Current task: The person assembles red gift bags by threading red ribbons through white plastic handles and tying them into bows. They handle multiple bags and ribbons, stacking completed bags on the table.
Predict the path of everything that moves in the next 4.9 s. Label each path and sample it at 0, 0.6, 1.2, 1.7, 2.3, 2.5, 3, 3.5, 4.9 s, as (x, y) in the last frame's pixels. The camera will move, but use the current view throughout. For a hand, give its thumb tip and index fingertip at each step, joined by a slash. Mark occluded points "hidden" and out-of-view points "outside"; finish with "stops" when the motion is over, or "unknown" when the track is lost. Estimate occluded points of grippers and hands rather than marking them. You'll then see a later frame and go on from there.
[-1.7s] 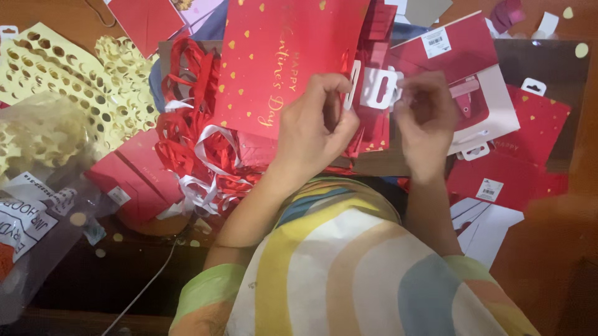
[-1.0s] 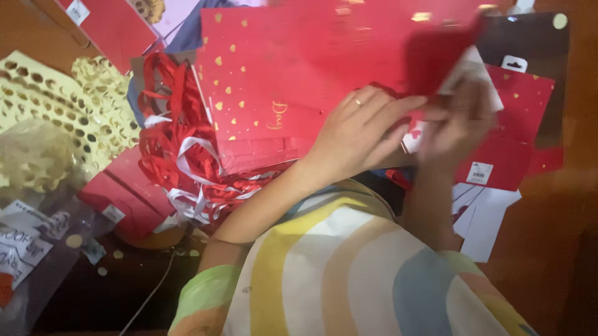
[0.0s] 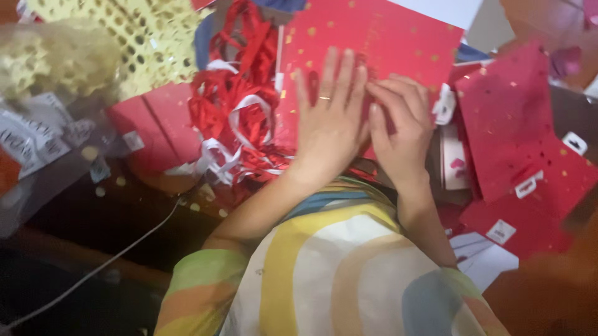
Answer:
red satin ribbon: hidden hidden (357, 61) (409, 89) (418, 108) (414, 118) (423, 125) (444, 152) (430, 126)
red satin ribbon: hidden hidden (345, 70) (387, 120) (382, 140) (378, 144) (387, 162) (391, 194) (389, 167)
left hand: (364, 121)/(356, 68) (267, 106)/(262, 86) (351, 70)/(356, 54) (393, 98)/(406, 101) (384, 114)/(402, 118) (383, 116)/(399, 120) (394, 136)/(406, 141) (395, 196)/(396, 187) (405, 120)/(402, 101)
right hand: (375, 107)/(372, 90) (294, 117)/(287, 100) (374, 97)/(376, 75) (433, 86)/(415, 61) (416, 110)/(426, 89) (414, 119)/(422, 96) (431, 113)/(432, 107) (518, 102)/(509, 86) (442, 96)/(437, 87)

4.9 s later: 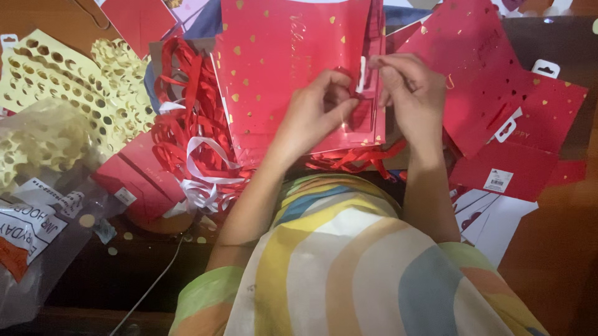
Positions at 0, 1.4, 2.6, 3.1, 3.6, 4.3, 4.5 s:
red Valentine's gift bag with gold hearts: (295, 67) (297, 67) (291, 57) (292, 59) (289, 60) (286, 59) (284, 60)
red satin ribbon: (381, 101) (353, 105) (338, 66) (335, 61) (337, 91) (340, 92) (342, 86)
left hand: (354, 102)/(346, 84) (341, 99)/(344, 92) (313, 48)/(309, 46) (310, 17)/(315, 17) (339, 43)/(348, 31) (339, 57)/(337, 52) (335, 58)/(331, 53)
right hand: (382, 67)/(376, 59) (358, 105)/(360, 102) (355, 97)/(356, 79) (355, 100)/(355, 92) (369, 90)/(374, 51) (365, 74)/(383, 26) (360, 79)/(370, 35)

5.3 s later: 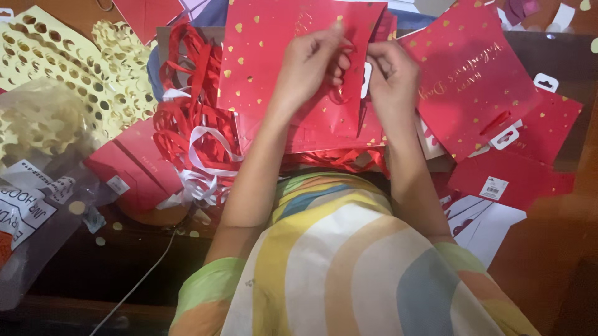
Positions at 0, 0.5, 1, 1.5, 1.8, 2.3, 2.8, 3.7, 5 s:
red Valentine's gift bag with gold hearts: (299, 58) (302, 60) (301, 58) (300, 60) (302, 52) (313, 46) (296, 44) (337, 58) (292, 66)
red satin ribbon: (338, 91) (348, 77) (359, 75) (359, 76) (342, 85) (357, 79) (355, 104) (348, 90) hidden
left hand: (338, 27)/(350, 51) (342, 45)/(348, 26) (356, 71)/(355, 45) (370, 104)/(358, 64) (360, 91)/(352, 53) (360, 117)/(373, 79) (350, 148)/(375, 122) (340, 128)/(356, 108) (369, 75)/(356, 56)
right hand: (366, 57)/(364, 50) (395, 53)/(397, 50) (434, 39)/(432, 38) (439, 41)/(437, 38) (398, 76)/(398, 71) (358, 124)/(356, 111) (354, 106)/(361, 72) (368, 157)/(384, 133) (371, 92)/(366, 81)

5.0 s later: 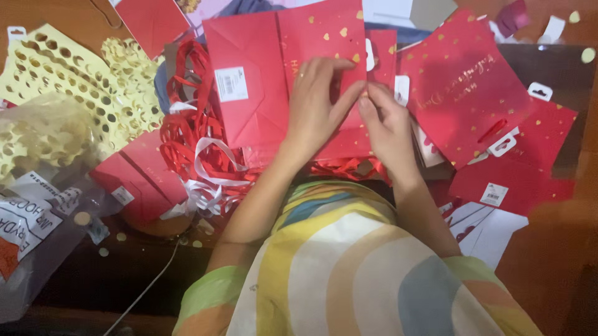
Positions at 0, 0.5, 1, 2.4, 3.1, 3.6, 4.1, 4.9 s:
red satin ribbon: (348, 168) (348, 168) (335, 165) (365, 138) (360, 133) (378, 106) (357, 98) (338, 82)
left hand: (361, 83)/(348, 66) (351, 79)/(335, 64) (336, 77)/(330, 64) (336, 84)/(339, 62) (337, 83)/(338, 64) (337, 83)/(337, 66) (334, 80)/(335, 62) (343, 93)/(339, 87)
right hand: (364, 100)/(360, 90) (367, 145)/(360, 141) (355, 176)/(356, 169) (353, 102)/(352, 94) (366, 95)/(370, 89) (397, 64)/(398, 59) (346, 93)/(349, 88) (357, 89)/(363, 92)

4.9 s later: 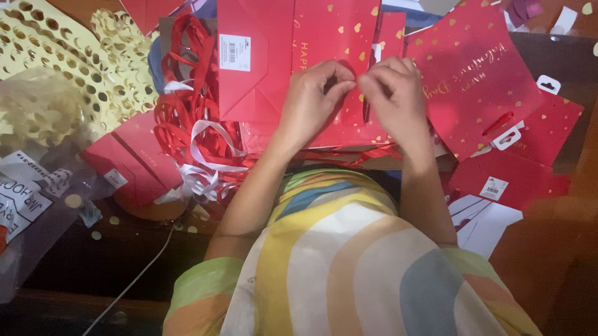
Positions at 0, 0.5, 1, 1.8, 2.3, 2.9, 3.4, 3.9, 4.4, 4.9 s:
red Valentine's gift bag with gold hearts: (295, 58) (297, 57) (296, 54) (294, 55) (296, 55) (285, 50) stops
red satin ribbon: (348, 71) (349, 54) (352, 43) (355, 52) (350, 58) (341, 46) (350, 47) (340, 77) (342, 81) (343, 84)
left hand: (350, 83)/(346, 77) (322, 29)/(321, 27) outside (355, 4)/(362, 1) (345, 6)/outside outside (345, 8)/outside (346, 25)/(348, 20) (344, 42)/(344, 40) (342, 50)/(338, 50)
right hand: (364, 80)/(370, 83) (368, 78)/(375, 82) (370, 77)/(371, 59) (368, 82)/(358, 82) (370, 82)/(363, 67) (358, 88)/(355, 75) (354, 79)/(358, 75) (370, 72)/(370, 64) (362, 66)/(372, 51) (361, 69)/(366, 52)

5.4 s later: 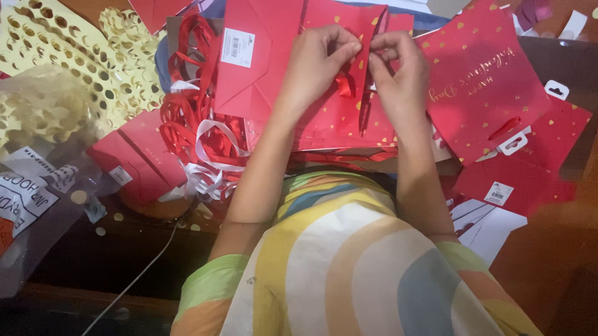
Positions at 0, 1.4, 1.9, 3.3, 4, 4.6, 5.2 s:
red Valentine's gift bag with gold hearts: (299, 59) (302, 63) (306, 62) (301, 58) (316, 66) (308, 56) (301, 58)
red satin ribbon: (345, 82) (360, 72) (357, 73) (369, 64) (375, 62) (384, 59) (363, 61)
left hand: (356, 44)/(353, 46) (354, 45)/(361, 18) (353, 42)/(365, 31) (365, 74)/(356, 38) (370, 107)/(390, 56) (353, 87)/(369, 36) (368, 96)/(383, 39)
right hand: (372, 57)/(377, 42) (381, 57)/(376, 50) (391, 53)/(390, 54) (423, 45)/(422, 43) (361, 130)/(355, 108) (402, 117)/(396, 106) (377, 109)/(372, 92)

